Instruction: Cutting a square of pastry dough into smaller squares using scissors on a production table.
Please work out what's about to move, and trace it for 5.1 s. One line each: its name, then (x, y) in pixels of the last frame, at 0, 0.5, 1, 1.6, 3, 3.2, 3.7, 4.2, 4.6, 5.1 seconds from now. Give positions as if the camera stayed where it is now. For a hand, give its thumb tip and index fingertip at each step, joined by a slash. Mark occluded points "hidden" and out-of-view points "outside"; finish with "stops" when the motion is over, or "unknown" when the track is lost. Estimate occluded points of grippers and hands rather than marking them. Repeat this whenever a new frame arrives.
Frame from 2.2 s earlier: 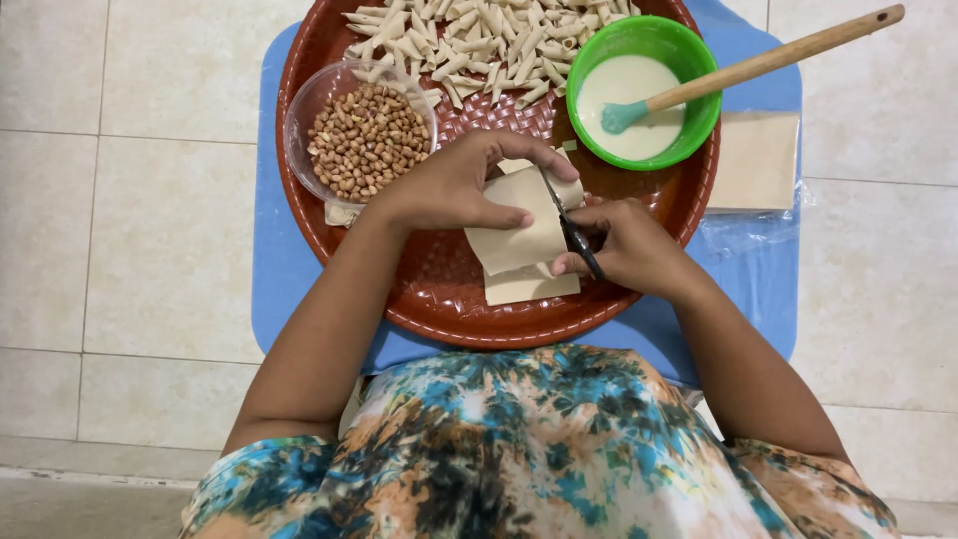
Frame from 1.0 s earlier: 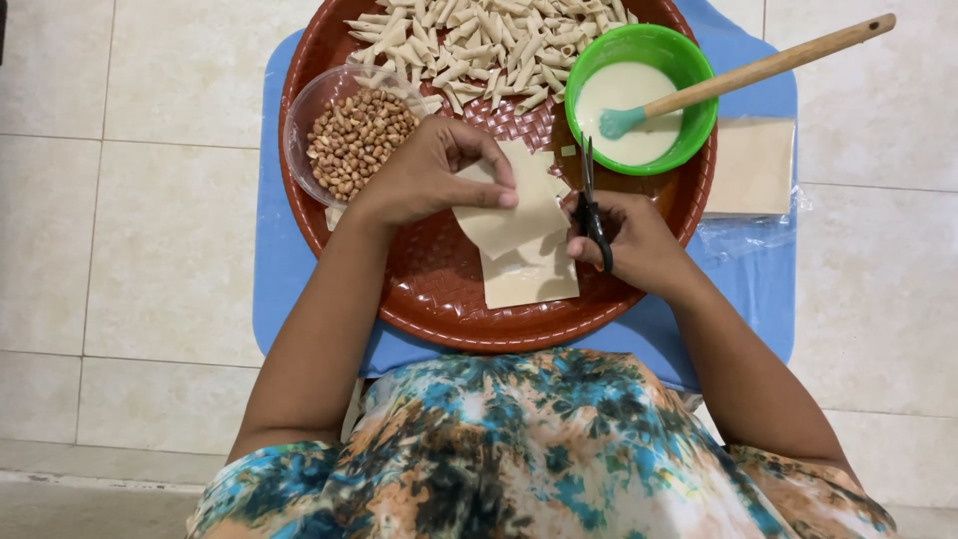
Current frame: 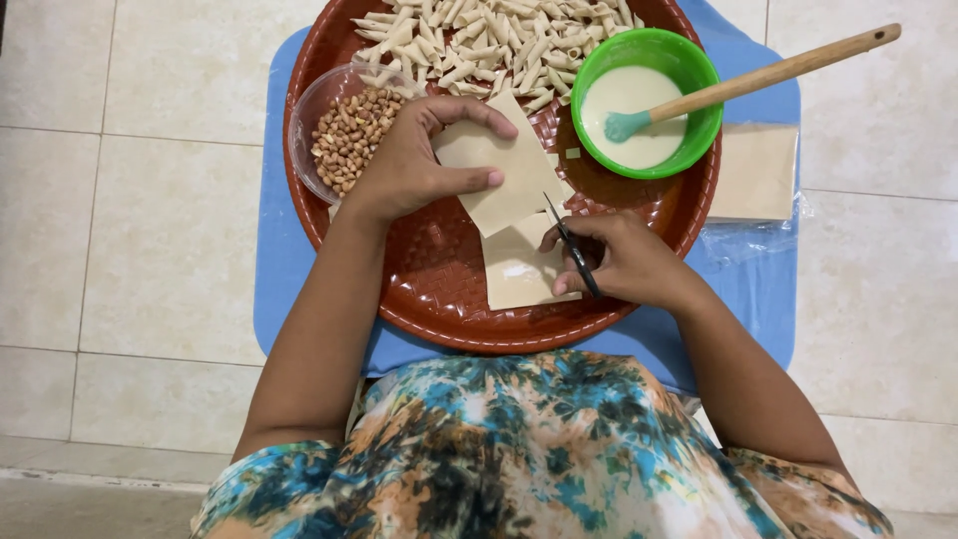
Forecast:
pastry dough sheet: (500, 165) (504, 162) (504, 162) (503, 162) (515, 169) (518, 174) (522, 181) (525, 191) (528, 198) (532, 205)
left hand: (496, 184)/(505, 138) (503, 181)/(510, 137) (502, 182)/(509, 138) (502, 181)/(506, 137) (517, 191)/(529, 146) (521, 196)/(536, 149) (523, 202)/(542, 155) (527, 210)/(550, 158) (531, 217)/(557, 164) (539, 227)/(566, 172)
right hand: (550, 294)/(551, 249) (552, 286)/(555, 250) (551, 286)/(555, 250) (549, 282)/(566, 256) (550, 275)/(567, 257) stops

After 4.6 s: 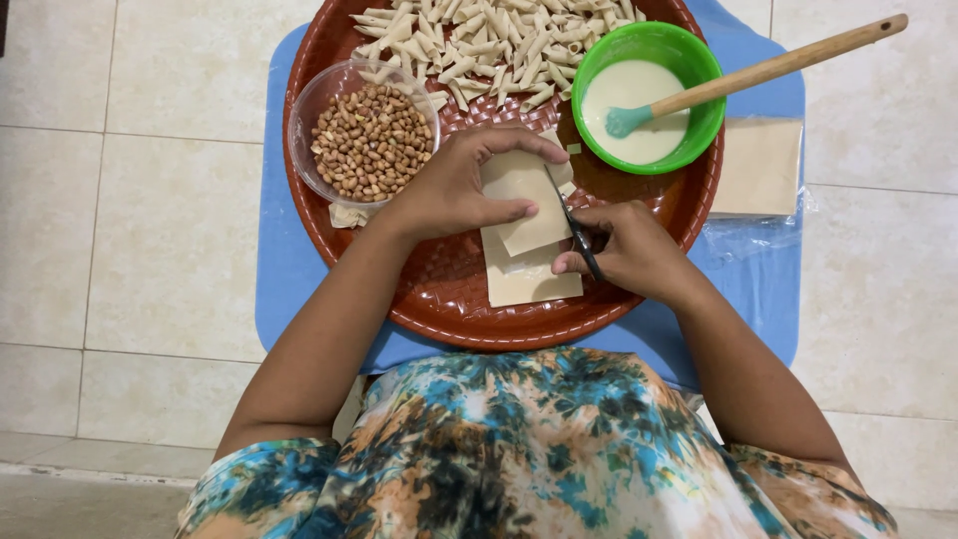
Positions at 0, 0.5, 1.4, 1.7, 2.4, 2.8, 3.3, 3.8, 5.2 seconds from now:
black-handled scissors: (576, 228) (577, 228) (577, 229) (576, 229) (575, 229) (576, 232) (623, 184) (621, 184) (575, 230)
pastry dough sheet: (528, 196) (532, 203) (535, 210) (535, 213) (536, 218) (528, 215) (508, 213) (528, 197) (521, 141)
left hand: (532, 215)/(557, 161) (539, 225)/(567, 169) (536, 233)/(575, 169) (539, 235)/(579, 168) (540, 241)/(581, 180) (528, 234)/(570, 167) (507, 231)/(550, 148) (535, 202)/(528, 117) (522, 148)/(474, 72)
right hand: (552, 273)/(571, 243) (552, 270)/(562, 234) (554, 273)/(564, 238) (553, 274)/(572, 247) (553, 273)/(566, 249) (557, 278)/(591, 260) (587, 220)/(593, 215) (578, 214)/(581, 206) (553, 270)/(555, 240)

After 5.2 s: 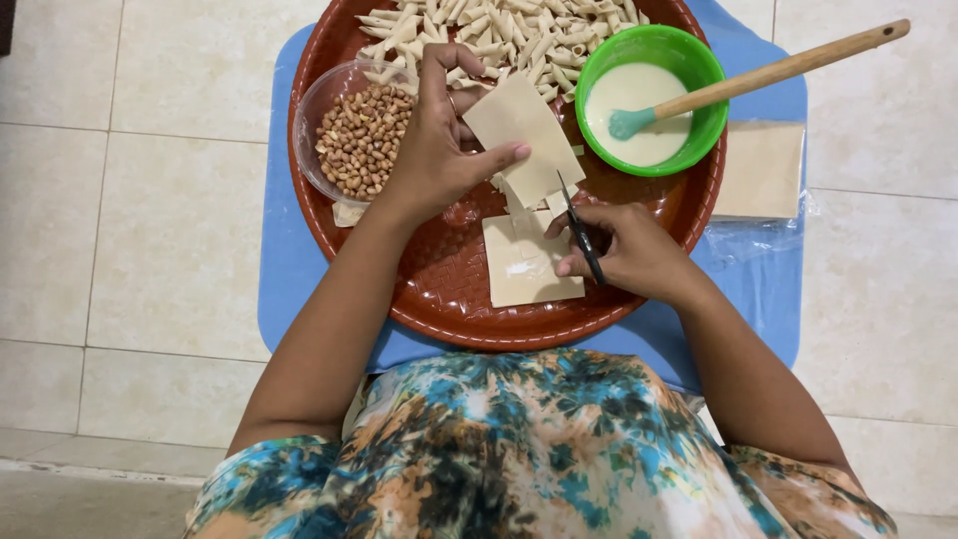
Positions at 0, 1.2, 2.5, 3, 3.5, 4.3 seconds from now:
black-handled scissors: (578, 229) (587, 213) (588, 213) (589, 209) (592, 207) (596, 203)
pastry dough sheet: (524, 139) (562, 101) (567, 98) (568, 98) (573, 105) (580, 119)
left hand: (525, 146)/(478, 70) (528, 105)/(550, 60) (557, 154)/(551, 66) (558, 154)/(552, 68) (562, 161)/(562, 67) (566, 176)/(571, 81)
right hand: (555, 269)/(558, 239) (556, 254)/(557, 223) (552, 252)/(557, 224) (555, 245)/(567, 229) (556, 241)/(570, 234) (556, 234)/(572, 225)

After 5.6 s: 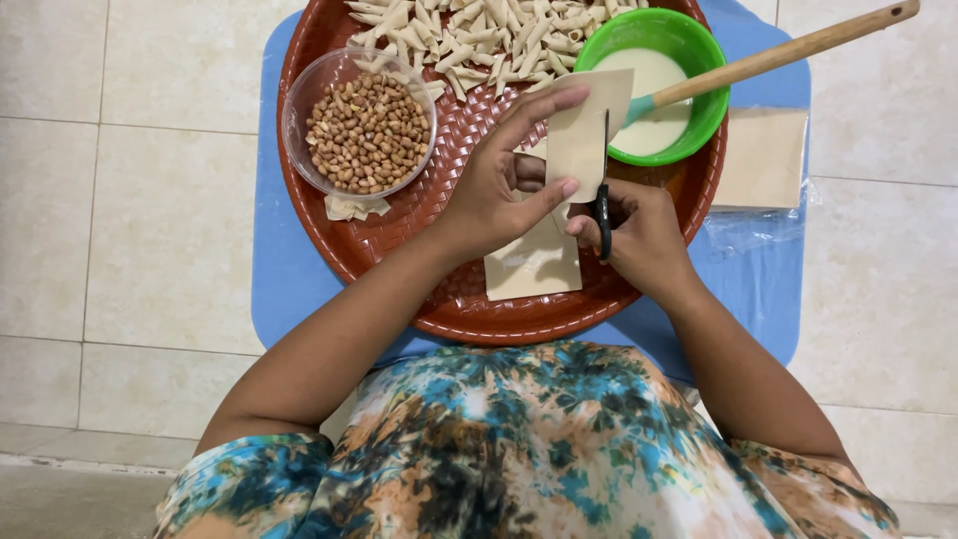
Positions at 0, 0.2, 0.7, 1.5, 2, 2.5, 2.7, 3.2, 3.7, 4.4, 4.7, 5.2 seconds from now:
black-handled scissors: (603, 192) (604, 190) (609, 187) (612, 182) (603, 186) (576, 211) (571, 215) (575, 210) (578, 206) (582, 204) stops
pastry dough sheet: (584, 136) (586, 142) (588, 148) (582, 161) (543, 139) (534, 86) (536, 85) (550, 95) (559, 104) (568, 118) (572, 122) (577, 130)
left hand: (572, 189)/(580, 95) (574, 193)/(585, 101) (571, 199)/(588, 110) (569, 207)/(592, 121) (521, 173)/(550, 105) (527, 139)/(512, 46) (537, 138)/(517, 48) (550, 153)/(536, 61) (558, 162)/(552, 65) (565, 175)/(560, 86) (566, 180)/(568, 92) (565, 183)/(574, 101)
right hand: (562, 220)/(575, 218) (564, 220)/(573, 210) (568, 217)/(576, 210) (569, 210)/(575, 196) (561, 225)/(578, 218) (546, 250)/(560, 227) (542, 258)/(556, 232) (544, 249)/(557, 228) (547, 243)/(558, 230) (548, 239)/(560, 229) (551, 237)/(560, 225) (553, 233)/(566, 225)

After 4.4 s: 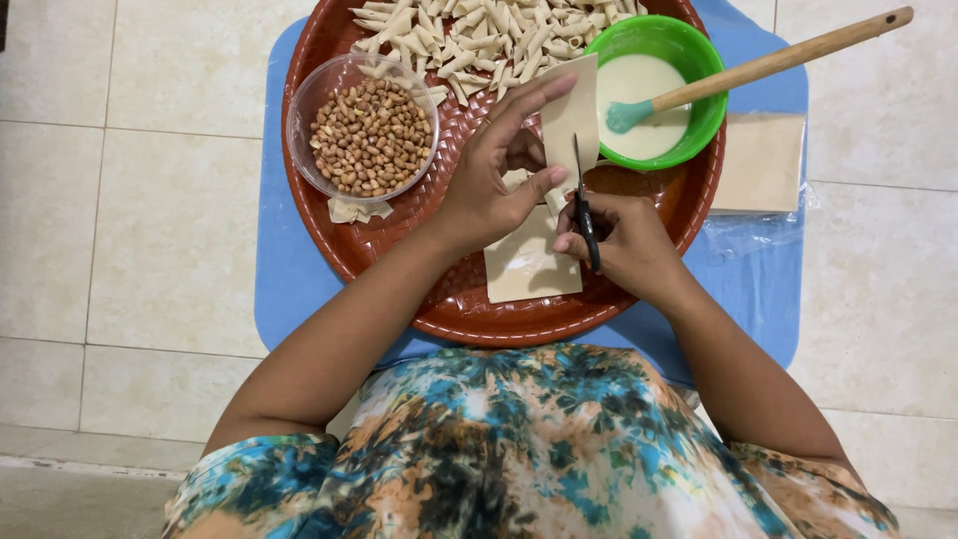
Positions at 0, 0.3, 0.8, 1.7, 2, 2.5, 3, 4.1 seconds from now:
black-handled scissors: (584, 207) (586, 205) (590, 202) (597, 198) (597, 197) (601, 195) (603, 193) (591, 198)
pastry dough sheet: (570, 121) (574, 125) (579, 133) (581, 151) (583, 154) (584, 161) (584, 166) (551, 150)
left hand: (567, 178)/(563, 89) (568, 182)/(570, 95) (567, 186)/(577, 104) (571, 200)/(593, 111) (571, 202)/(594, 110) (570, 206)/(591, 114) (578, 217)/(594, 112) (546, 158)/(545, 77)
right hand: (550, 241)/(562, 231) (552, 239)/(562, 228) (555, 235)/(568, 227) (557, 227)/(569, 221) (558, 228)/(569, 214) (558, 227)/(569, 211) (563, 225)/(573, 211) (558, 232)/(573, 228)

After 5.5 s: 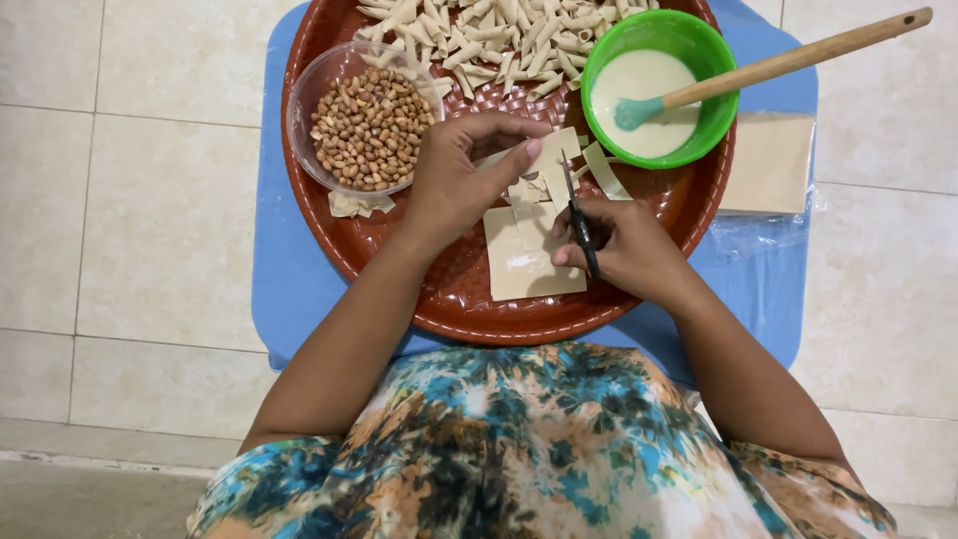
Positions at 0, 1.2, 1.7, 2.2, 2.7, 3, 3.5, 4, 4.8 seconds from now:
black-handled scissors: (578, 217) (579, 214) (578, 213) (597, 195) (568, 224) (576, 218) stops
pastry dough sheet: (539, 151) (543, 155) (532, 164) (518, 140) (524, 143) (535, 149) (537, 157) (531, 163) (531, 143)
left hand: (536, 149)/(542, 130) (539, 157)/(548, 136) (542, 163)/(551, 144) (519, 136)/(520, 123) (522, 141)/(524, 124) (537, 148)/(541, 132) (542, 154)/(548, 137) (544, 164)/(550, 148) (530, 141)/(534, 120)
right hand: (554, 260)/(559, 235) (551, 256)/(562, 234) (550, 252)/(565, 238) (563, 225)/(573, 227) (548, 267)/(558, 253) (549, 260)/(558, 243) stops

